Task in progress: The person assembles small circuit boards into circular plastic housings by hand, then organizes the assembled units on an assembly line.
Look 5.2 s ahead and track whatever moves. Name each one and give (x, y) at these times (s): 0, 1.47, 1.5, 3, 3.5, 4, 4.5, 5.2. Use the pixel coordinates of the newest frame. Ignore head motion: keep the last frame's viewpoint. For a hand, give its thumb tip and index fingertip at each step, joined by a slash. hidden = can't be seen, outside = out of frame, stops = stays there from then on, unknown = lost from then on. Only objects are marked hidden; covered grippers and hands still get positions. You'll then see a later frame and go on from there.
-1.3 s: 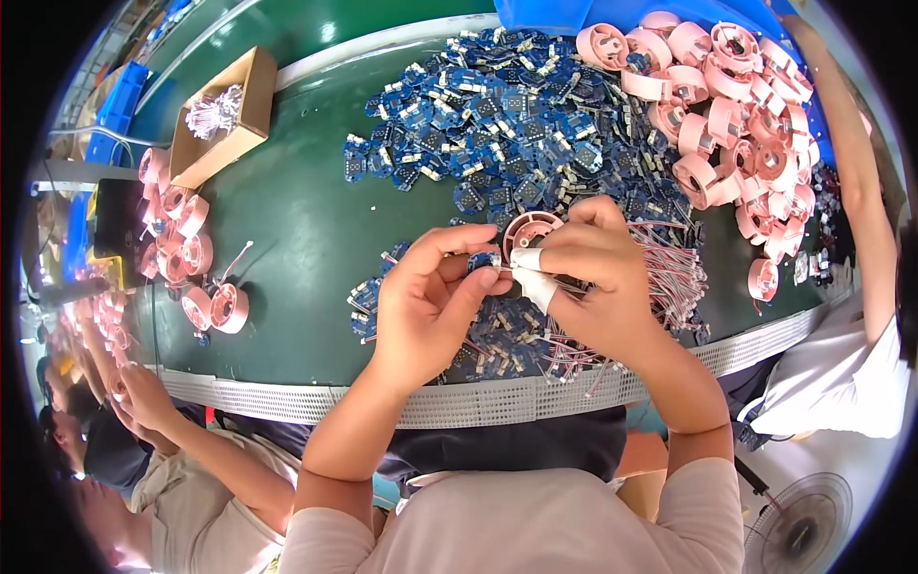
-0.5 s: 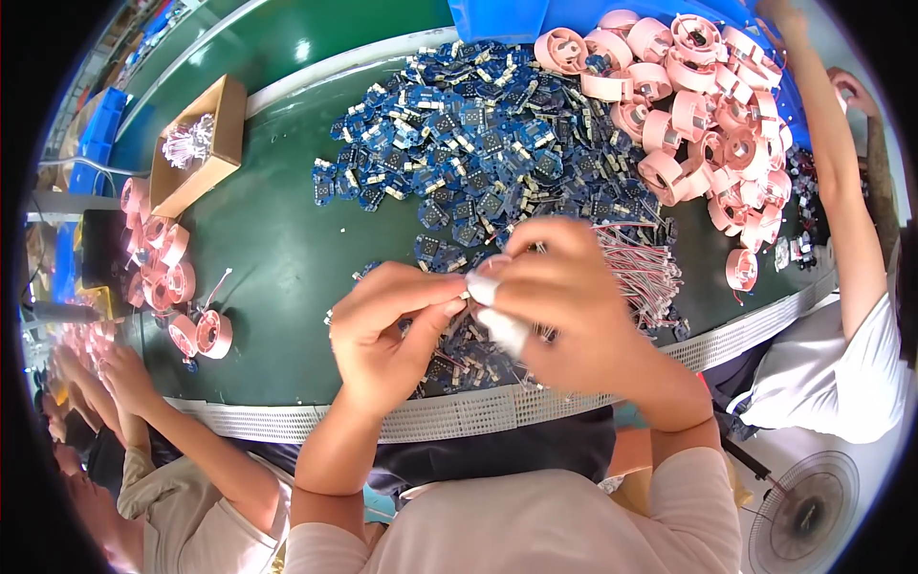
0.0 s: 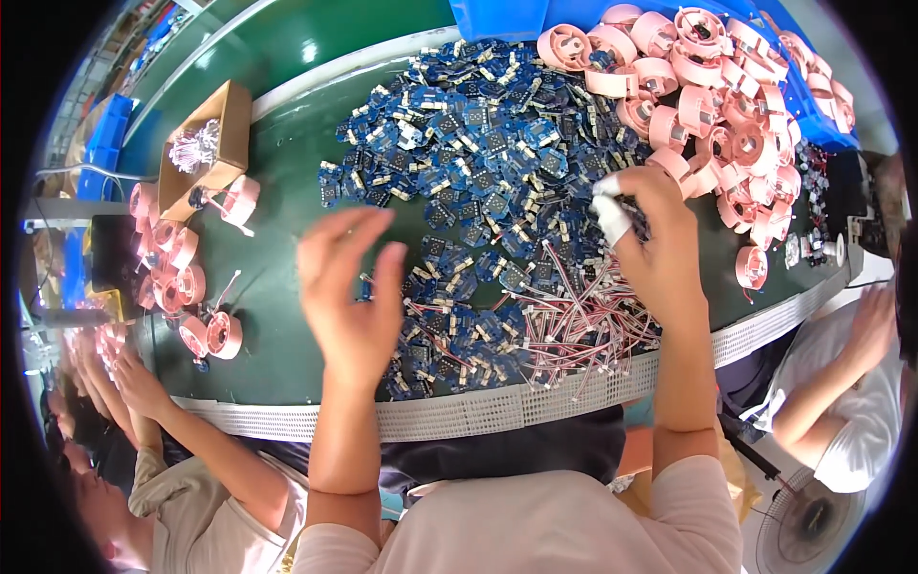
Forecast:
pink circular plastic housing: hidden hidden hidden (784, 194) (585, 210) (532, 274) hidden hidden
small blue circuit board: hidden (454, 271) (458, 270) (373, 284) (380, 261) hidden hidden hidden
red and white connector wire: hidden (516, 274) (520, 274) (429, 241) (435, 231) hidden hidden hidden
left hand: (390, 248)/(385, 219) (462, 290)/(453, 262) (466, 289)/(458, 257) (389, 283)/(384, 252) (387, 265)/(381, 238) (471, 323)/(474, 305) (426, 291)/(423, 289) (417, 278)/(418, 278)
right hand: (604, 210)/(607, 186) (497, 281)/(493, 260) (497, 282)/(493, 262) (772, 175)/(768, 178) (653, 206)/(659, 175) (512, 308)/(509, 302) (459, 316)/(467, 298) (453, 301)/(470, 299)

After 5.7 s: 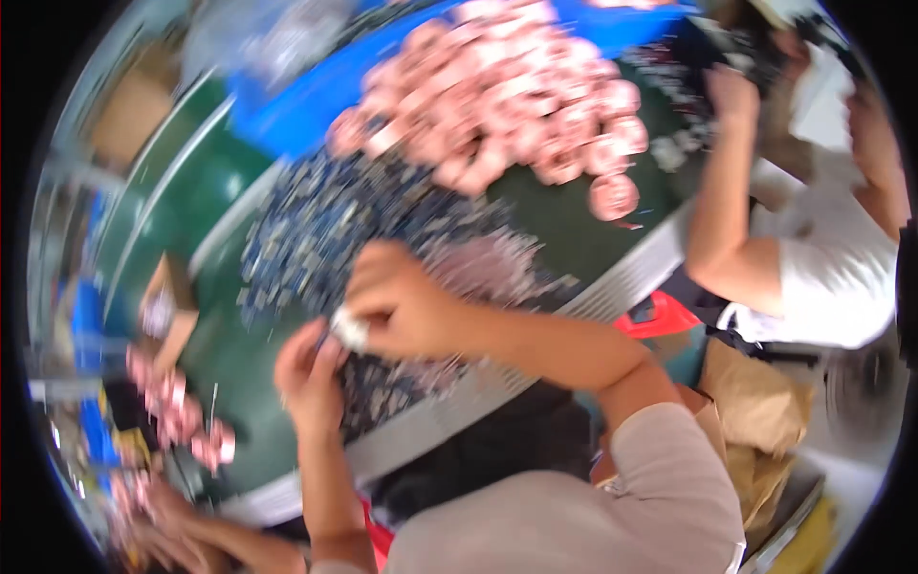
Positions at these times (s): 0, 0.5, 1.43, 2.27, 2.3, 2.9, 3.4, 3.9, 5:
pink circular plastic housing: hidden hidden (416, 347) (225, 347) stops
small blue circuit board: hidden (345, 341) (351, 340) (278, 319) (275, 318) (230, 303) (230, 303) (230, 303) hidden
small blue circuit board: hidden hidden hidden hidden hidden (330, 335) (336, 333) (351, 344) (272, 356)
red and white connector wire: hidden hidden hidden hidden hidden (375, 324) (371, 317) (391, 330) (288, 324)
left hand: (328, 342)/(317, 321) (346, 347)/(341, 333) (355, 348)/(346, 333) (249, 348)/(220, 337) (265, 340)/(235, 322) (327, 340)/(323, 323) (345, 345)/(328, 323) (358, 354)/(346, 338) (265, 353)/(260, 338)
right hand: (351, 332)/(368, 323) (367, 336)/(373, 334) (377, 346)/(363, 338) (447, 253)/(436, 244) (447, 251)/(436, 243) (383, 301)/(363, 286) (365, 336)/(358, 321) (368, 347)/(363, 332) (500, 152)/(500, 139)

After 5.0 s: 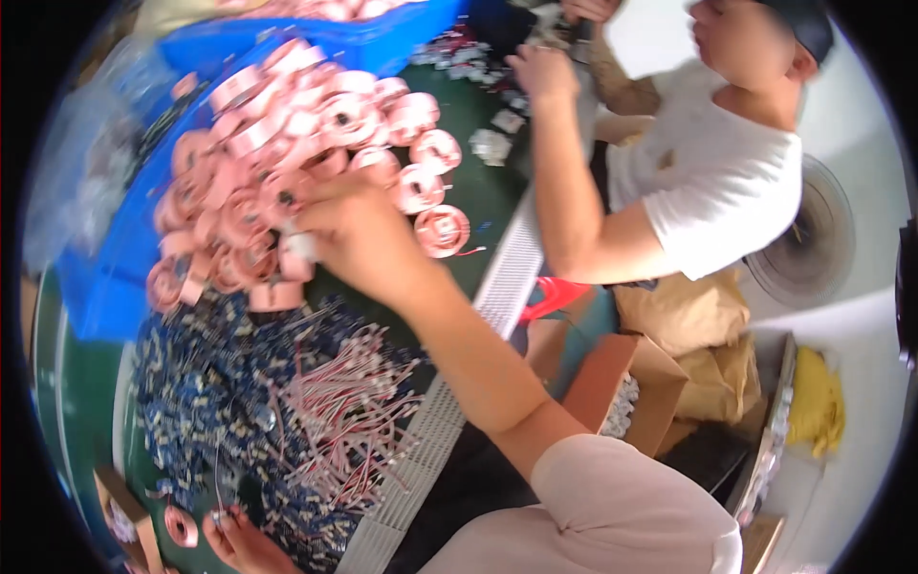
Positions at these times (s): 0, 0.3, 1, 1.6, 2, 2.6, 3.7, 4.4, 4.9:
left hand: (216, 518)/(204, 504) (241, 515)/(231, 504) (262, 513)/(247, 506) (244, 520)/(242, 513) (244, 520)/(238, 505) (224, 529)/(216, 519) (247, 517)/(238, 506) (266, 503)/(253, 498) (272, 496)/(257, 491)
right hand: (310, 244)/(303, 230) (234, 395)/(251, 382) (254, 526)/(276, 507) (256, 528)/(243, 514) (262, 518)/(261, 508) (236, 493)/(242, 492) (259, 512)/(260, 502) (283, 499)/(273, 492) (289, 491)/(264, 488)

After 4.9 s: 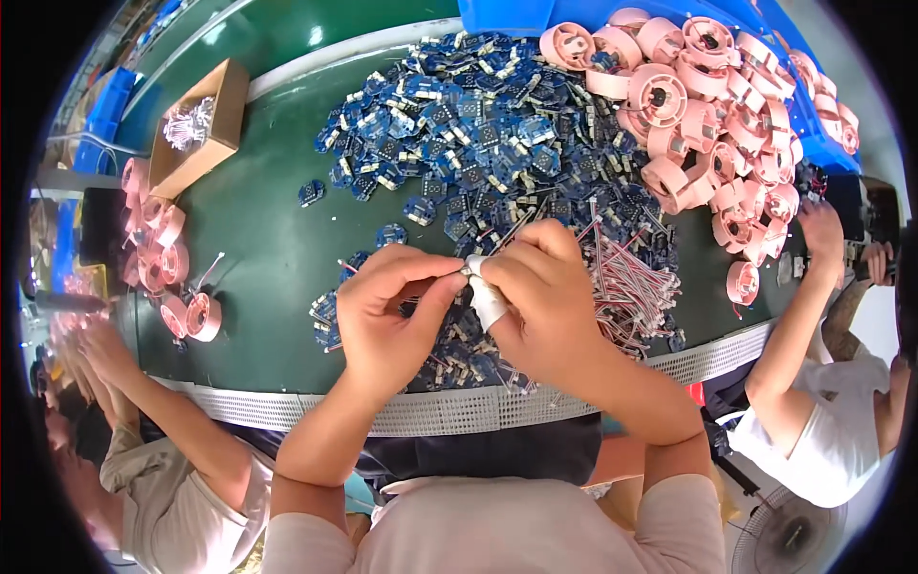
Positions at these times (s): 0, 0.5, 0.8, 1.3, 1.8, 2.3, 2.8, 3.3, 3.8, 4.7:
small blue circuit board: (468, 268) (467, 282) (452, 254) (459, 260) (233, 223) (253, 156) stops
red and white connector wire: (505, 234) (494, 241) (407, 209) (308, 177) (253, 162) (228, 182) stops
pink circular plastic housing: hidden (492, 327) (473, 302) (347, 236) (284, 203) (227, 218) stops
small blue circuit board: hidden hidden hidden hidden hidden hidden (383, 252) (467, 294) (463, 283) (457, 264)
red and white connector wire: hidden hidden hidden hidden hidden hidden (575, 234) (561, 269) (540, 270) (507, 271)
left hand: (454, 279)/(454, 260) (454, 287)/(454, 271) (444, 264)/(444, 243) (438, 266)/(439, 248) (209, 234)/(207, 216) (409, 236)/(424, 215) (399, 246)/(398, 233) (469, 302)/(484, 277) (407, 283)/(411, 274) (461, 281)/(460, 252)
right hand: (486, 297)/(478, 271) (491, 313)/(481, 288) (479, 298)/(464, 260) (478, 310)/(469, 266) (623, 243)/(626, 221) (617, 243)/(612, 226) (615, 239)/(616, 223) (537, 274)/(524, 217) (458, 307)/(452, 289) (488, 286)/(492, 269)

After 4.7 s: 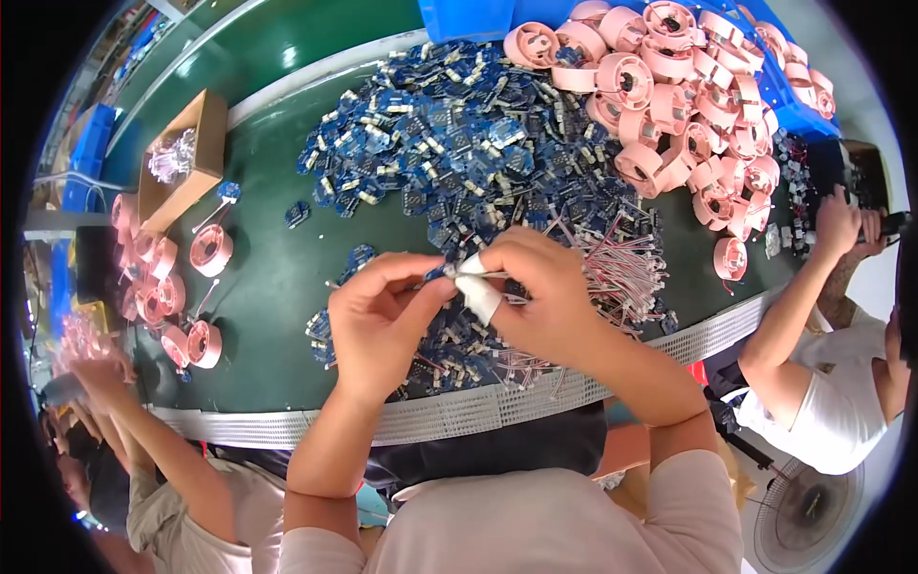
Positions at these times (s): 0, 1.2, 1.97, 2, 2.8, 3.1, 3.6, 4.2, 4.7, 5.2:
small blue circuit board: (438, 273) (405, 264) (425, 276) (425, 274) hidden hidden hidden hidden hidden hidden
red and white connector wire: (488, 274) (452, 240) (454, 224) (452, 223) (176, 258) hidden hidden hidden hidden hidden
pink circular plastic housing: hidden (612, 99) (477, 300) (474, 300) (222, 268) (179, 293) stops
pile of red and white wires: (610, 284) (610, 284) (610, 284) (610, 284) (586, 294) (578, 256) (568, 262) (574, 278) stops
pile of blue circuit boards: (459, 151) (459, 151) (459, 151) (459, 151) (459, 151) (459, 151) (442, 162) (425, 170) (411, 176) (435, 163)
left hand: (444, 289)/(439, 261) (413, 275)/(404, 244) (414, 284)/(416, 265) (414, 285)/(415, 268) (168, 294)/(164, 288) (431, 374)/(395, 302) (450, 324)/(431, 230) (491, 368)/(487, 278) (499, 351)/(490, 265) (436, 239)/(433, 194)
right hand: (471, 291)/(472, 274) (619, 101)/(609, 79) (456, 290)/(452, 281) (454, 292)/(450, 284) (537, 380)/(507, 334) (515, 295)/(499, 251) (546, 302)/(520, 245) (395, 119)/(394, 74) (422, 92)/(408, 73) (620, 214)/(632, 193)

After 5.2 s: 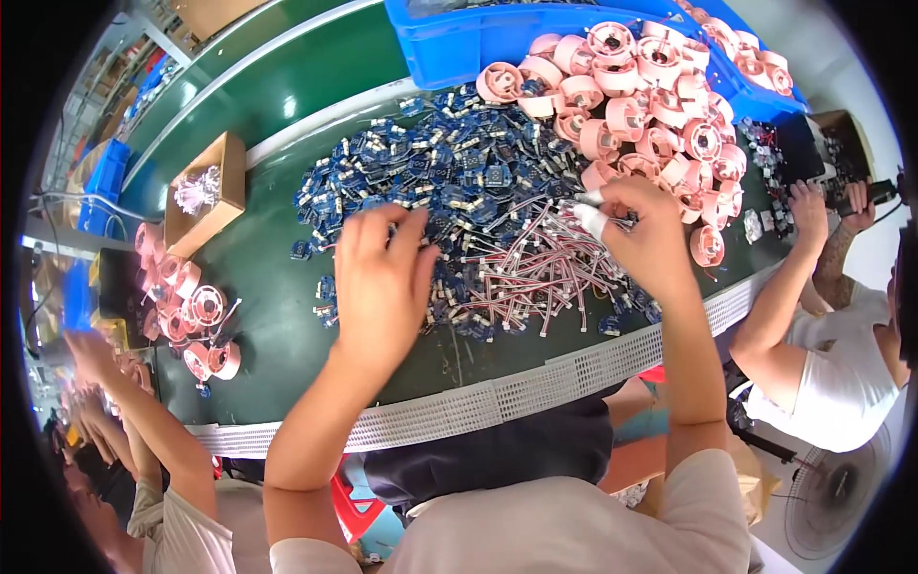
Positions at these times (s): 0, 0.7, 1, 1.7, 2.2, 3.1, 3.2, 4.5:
small blue circuit board: hidden hidden (404, 285) (418, 272) (423, 280) (393, 290) (393, 287) (425, 284)
red and white connector wire: hidden hidden (526, 215) (444, 271) (483, 288) (438, 273) (440, 273) (447, 238)
pink circular plastic housing: hidden hidden hidden hidden hidden (642, 176) (650, 175) (490, 225)
left hand: (427, 254)/(421, 215) (373, 314)/(370, 304) (403, 303)/(403, 287) (422, 288)/(421, 254) (427, 296)/(422, 268) (409, 302)/(402, 280) (405, 298)/(399, 276) (420, 295)/(417, 275)
right hand: (585, 217)/(593, 196) (514, 238)/(530, 223) (555, 216)/(558, 207) (464, 278)/(442, 251) (459, 300)/(457, 280) (576, 200)/(569, 173) (606, 181)/(601, 157) (447, 297)/(435, 271)

